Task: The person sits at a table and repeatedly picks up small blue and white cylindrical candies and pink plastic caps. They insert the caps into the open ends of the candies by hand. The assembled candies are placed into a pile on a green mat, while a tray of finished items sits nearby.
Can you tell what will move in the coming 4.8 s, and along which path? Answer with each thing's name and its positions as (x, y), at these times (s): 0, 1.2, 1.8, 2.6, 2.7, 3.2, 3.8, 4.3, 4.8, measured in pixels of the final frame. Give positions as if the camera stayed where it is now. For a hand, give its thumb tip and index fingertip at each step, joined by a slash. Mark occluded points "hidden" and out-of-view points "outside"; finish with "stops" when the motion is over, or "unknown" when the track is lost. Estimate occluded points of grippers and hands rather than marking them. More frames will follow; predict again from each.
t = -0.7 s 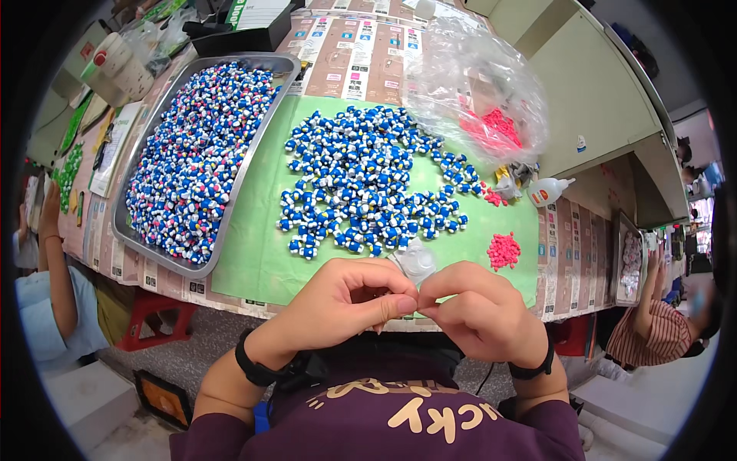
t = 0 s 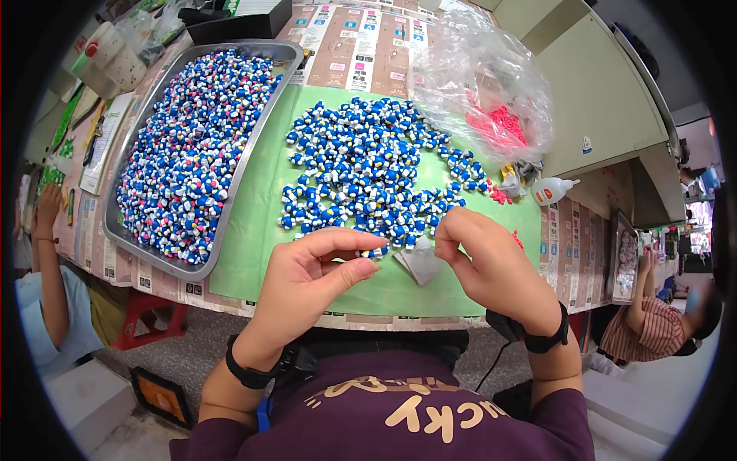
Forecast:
blue and white candy: (373, 252) (299, 247) hidden hidden hidden hidden hidden hidden hidden
blue and white candy: (314, 246) (314, 246) (312, 248) hidden hidden hidden (387, 250) (394, 254) (418, 259)
left hand: (370, 265)/(377, 241) (294, 259)/(288, 252) (313, 254)/(315, 239) (395, 283)/(411, 271) (422, 287)/(434, 279) (422, 287)/(423, 278) (376, 266)/(383, 246) (381, 269)/(382, 244) (407, 282)/(404, 261)
right hand: (456, 252)/(455, 249) (498, 236)/(517, 229) (521, 232)/(526, 228) (478, 269)/(500, 272) (456, 285)/(474, 291) (440, 285)/(462, 290) (461, 253)/(457, 251) (450, 252)/(467, 247) (425, 274)/(447, 273)

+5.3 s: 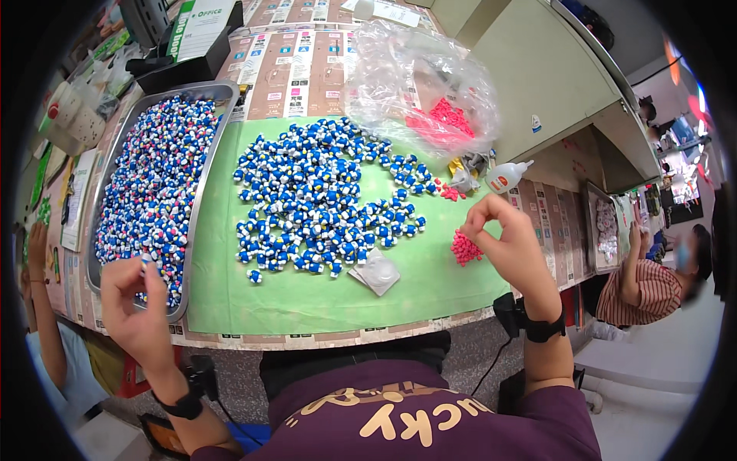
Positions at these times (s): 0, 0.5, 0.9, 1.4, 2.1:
blue and white candy: (254, 277) (254, 277) (292, 290) (360, 311) (372, 293)
left hand: (153, 268)/(143, 264) (258, 285)/(254, 269) (257, 283)/(264, 271) (361, 295)/(370, 291) (365, 286)/(375, 282)
right hand: (468, 229)/(478, 229) (460, 243)/(459, 245) (443, 245)/(443, 245) (381, 305)/(396, 307) (398, 288)/(403, 290)

